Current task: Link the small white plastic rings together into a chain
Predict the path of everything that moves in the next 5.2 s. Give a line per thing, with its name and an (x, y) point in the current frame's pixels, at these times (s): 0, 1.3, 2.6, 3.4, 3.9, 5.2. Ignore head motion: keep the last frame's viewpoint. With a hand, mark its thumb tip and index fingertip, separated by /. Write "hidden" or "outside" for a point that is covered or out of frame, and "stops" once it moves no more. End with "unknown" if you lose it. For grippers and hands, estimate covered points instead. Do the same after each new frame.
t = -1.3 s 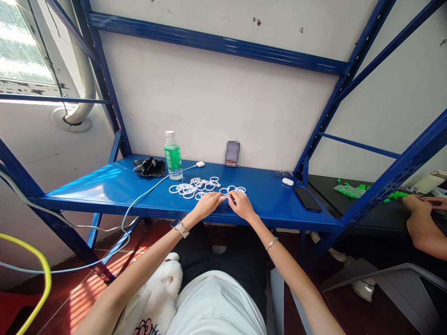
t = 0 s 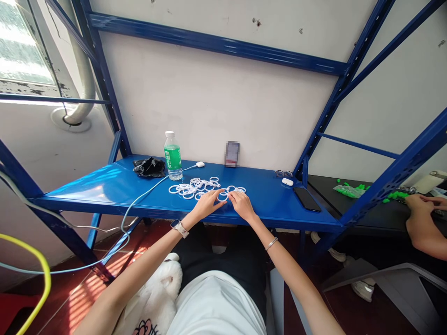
small white ring: (223, 196) (234, 197) hidden hidden hidden hidden
small white ring: hidden (208, 189) (225, 194) stops
left hand: (226, 200)/(225, 191) (213, 193)/(217, 187) (219, 195)/(224, 198) (219, 200)/(223, 203) stops
right hand: (228, 195)/(227, 197) (239, 189)/(238, 193) (231, 196)/(227, 193) stops

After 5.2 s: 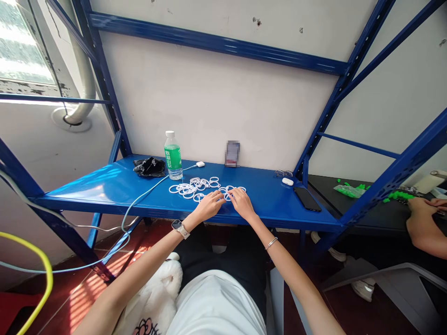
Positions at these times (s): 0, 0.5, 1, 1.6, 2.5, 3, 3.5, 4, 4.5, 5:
left hand: (222, 201)/(226, 203) (226, 200)/(228, 189) (227, 201)/(224, 190) stops

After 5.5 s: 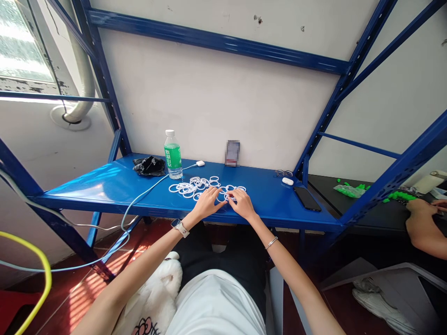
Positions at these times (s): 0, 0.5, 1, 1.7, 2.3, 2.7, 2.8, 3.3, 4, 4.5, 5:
left hand: (226, 200)/(223, 191) (226, 199)/(224, 189) (226, 199)/(224, 189) (226, 201)/(226, 190) (226, 200)/(226, 188) (227, 199)/(225, 187) (227, 199)/(226, 188) (225, 197)/(225, 194) (221, 193)/(217, 200) (227, 199)/(224, 190) (227, 200)/(224, 191)

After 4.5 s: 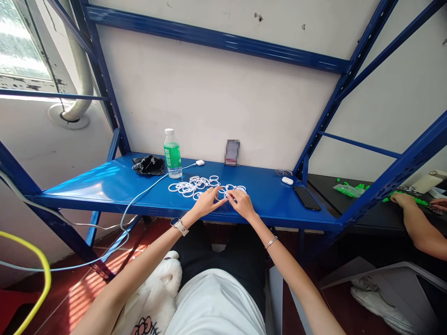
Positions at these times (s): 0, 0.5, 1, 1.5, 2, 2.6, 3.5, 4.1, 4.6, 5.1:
small white ring: hidden hidden hidden hidden (204, 199) (206, 198) (219, 202) (226, 197) stops
left hand: (227, 198)/(224, 190) (227, 199)/(224, 190) (227, 199)/(224, 191) (227, 200)/(224, 191) (210, 189)/(205, 192) (212, 197)/(207, 197) (224, 193)/(224, 193) (225, 195)/(226, 191) (225, 194)/(223, 195) (228, 198)/(227, 196)
right hand: (227, 195)/(225, 194) (228, 196)/(225, 194) (228, 196)/(225, 195) (228, 196)/(225, 196) (238, 189)/(237, 193) (237, 189)/(237, 192) (223, 203)/(220, 201) (228, 197)/(224, 195) (227, 197)/(223, 193) (229, 193)/(227, 195)

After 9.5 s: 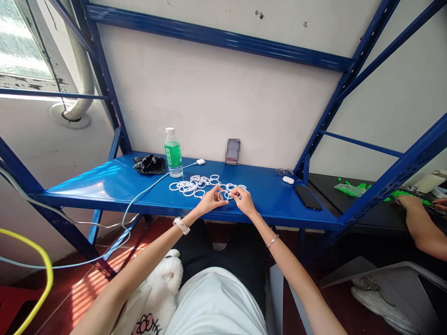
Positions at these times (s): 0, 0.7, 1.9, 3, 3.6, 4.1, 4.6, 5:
small white ring: hidden hidden (202, 195) (220, 194) (223, 195) (223, 197) stops
left hand: (230, 202)/(225, 194) (229, 202)/(226, 193) (201, 193)/(205, 193) (216, 196)/(218, 197) (224, 198)/(225, 192) (226, 201)/(225, 192) (227, 204)/(223, 196) (227, 204)/(223, 197)
right hand: (230, 193)/(230, 196) (229, 194)/(227, 194) (240, 187)/(240, 189) (225, 198)/(226, 195) (228, 194)/(226, 195) stops

